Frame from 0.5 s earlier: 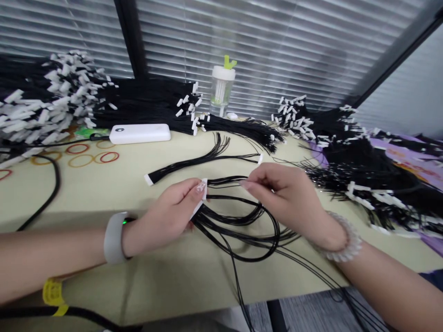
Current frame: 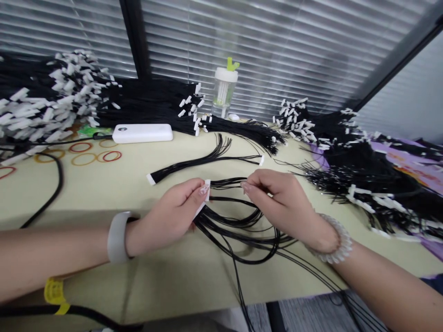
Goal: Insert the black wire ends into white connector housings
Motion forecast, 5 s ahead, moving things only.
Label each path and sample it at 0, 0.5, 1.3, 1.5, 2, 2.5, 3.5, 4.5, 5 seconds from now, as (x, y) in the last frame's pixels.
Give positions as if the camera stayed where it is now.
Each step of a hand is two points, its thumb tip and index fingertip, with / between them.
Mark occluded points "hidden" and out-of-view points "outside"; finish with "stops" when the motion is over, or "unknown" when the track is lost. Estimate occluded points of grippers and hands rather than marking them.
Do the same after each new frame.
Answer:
looped black wire harness with white connectors: (235, 221) (236, 222) (233, 240) (233, 242) (235, 239) (238, 208) (239, 217) (237, 232) (237, 236)
left hand: (212, 187)/(205, 206) (211, 189)/(204, 207) (215, 224)/(204, 227) (215, 227)/(203, 229) (215, 215)/(206, 226) (203, 180)/(202, 194) (207, 192)/(196, 207) (214, 192)/(205, 213) (217, 194)/(206, 215)
right hand: (247, 187)/(257, 199) (245, 187)/(255, 200) (238, 215)/(232, 218) (236, 220)/(233, 225) (235, 210)/(229, 213) (260, 195)/(293, 199) (251, 200)/(255, 206) (243, 201)/(239, 204) (237, 203)/(232, 204)

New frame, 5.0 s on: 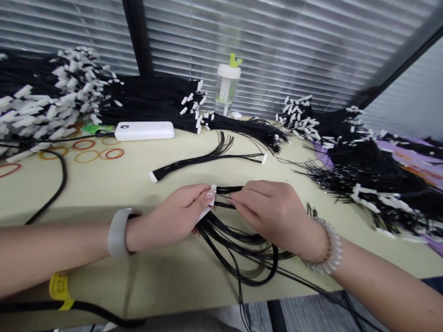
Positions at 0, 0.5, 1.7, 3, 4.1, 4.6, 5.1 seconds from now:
looped black wire harness with white connectors: (239, 234) (238, 238) (235, 213) (243, 223) (239, 236) (239, 226) (235, 204)
left hand: (219, 192)/(208, 213) (218, 194)/(210, 214) (211, 186)/(203, 203) (216, 193)/(208, 210) (218, 199)/(207, 216) (214, 188)/(208, 205) (206, 182)/(200, 197)
right hand: (239, 201)/(234, 202) (235, 208)/(238, 212) (220, 219)/(218, 225) (296, 149)/(286, 146) (235, 202)/(232, 209) (241, 197)/(256, 183) (228, 218)/(240, 226)

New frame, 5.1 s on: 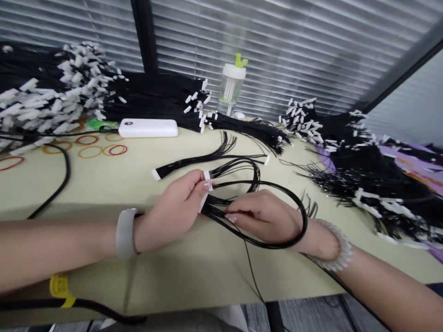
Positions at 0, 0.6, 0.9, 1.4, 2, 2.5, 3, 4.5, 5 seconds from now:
looped black wire harness with white connectors: (239, 205) (239, 219) (239, 219) (238, 218) (244, 220) (240, 228) (238, 234) (242, 222) (240, 219)
left hand: (211, 181)/(204, 196) (216, 187)/(209, 202) (216, 187)/(209, 202) (215, 186)/(210, 201) (216, 187)/(207, 204) (218, 186)/(208, 206) (221, 189)/(212, 208) (214, 177)/(208, 197) (215, 181)/(207, 199)
right hand: (232, 218)/(243, 227) (223, 225)/(239, 238) (219, 226)/(235, 237) (222, 227)/(227, 232) (323, 133)/(321, 123) (246, 193)/(242, 195) (238, 200)/(235, 201) (252, 207)/(277, 204) (220, 227)/(228, 238)

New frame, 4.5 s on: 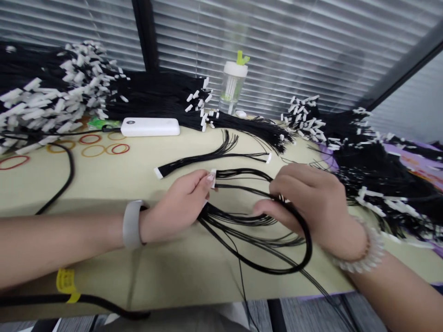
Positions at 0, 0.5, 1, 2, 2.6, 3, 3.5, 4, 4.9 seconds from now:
looped black wire harness with white connectors: (244, 219) (242, 217) (240, 218) (243, 216) (242, 224) (240, 225) (240, 229) (240, 233) (238, 205)
left hand: (216, 175)/(210, 195) (216, 179)/(209, 197) (218, 182)/(210, 199) (218, 183)/(210, 200) (220, 185)/(210, 203) (222, 186)/(211, 204) (225, 189)/(211, 206) (223, 191)/(211, 208) (208, 169)/(204, 191)
right hand: (254, 204)/(279, 201) (222, 225)/(230, 236) (226, 227)/(232, 235) (302, 138)/(304, 122) (247, 191)/(239, 186) (245, 192)/(243, 188) (247, 194)/(242, 196) (242, 195)/(237, 198) (233, 217)/(246, 228)

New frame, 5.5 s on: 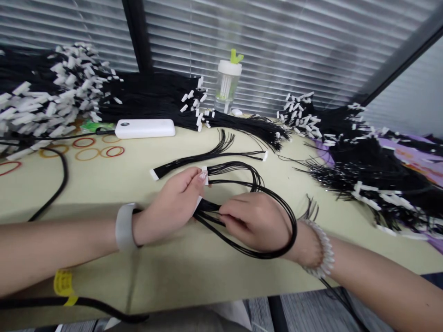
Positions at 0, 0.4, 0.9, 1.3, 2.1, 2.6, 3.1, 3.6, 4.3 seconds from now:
looped black wire harness with white connectors: (234, 207) (238, 209) (237, 213) (236, 224) (234, 226) (234, 227) (234, 227) stops
left hand: (208, 174)/(204, 193) (208, 175)/(203, 196) (210, 177)/(204, 198) (213, 182)/(206, 202) (216, 182)/(207, 204) stops
right hand: (225, 216)/(225, 222) (281, 150)/(275, 143) (267, 167)/(261, 160) (241, 190)/(239, 193) (242, 196)/(243, 198) (242, 195)/(242, 196) (243, 196)/(246, 199) (241, 199)/(243, 200) (241, 199)/(241, 200)

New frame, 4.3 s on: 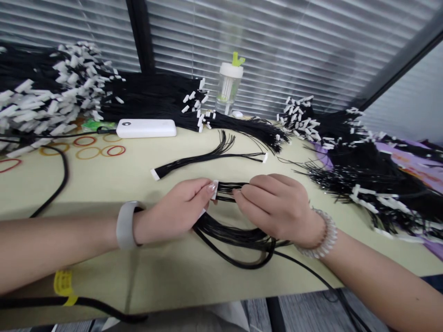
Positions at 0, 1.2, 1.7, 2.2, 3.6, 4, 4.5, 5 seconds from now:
looped black wire harness with white connectors: (235, 231) (240, 219) (235, 208) (238, 210) (238, 220) (237, 227) (237, 231) (238, 233)
left hand: (218, 184)/(210, 205) (211, 175)/(207, 196) (209, 172)/(204, 193) (209, 175)/(203, 194) (216, 182)/(207, 201) (219, 187)/(209, 204) (220, 187)/(210, 206) (219, 192)/(210, 209)
right hand: (242, 199)/(242, 201) (247, 202)/(267, 193) (226, 220)/(229, 228) (253, 195)/(250, 198) (246, 192)/(236, 190) (238, 193)/(238, 194) (241, 196)/(236, 201) (239, 197)/(232, 202)

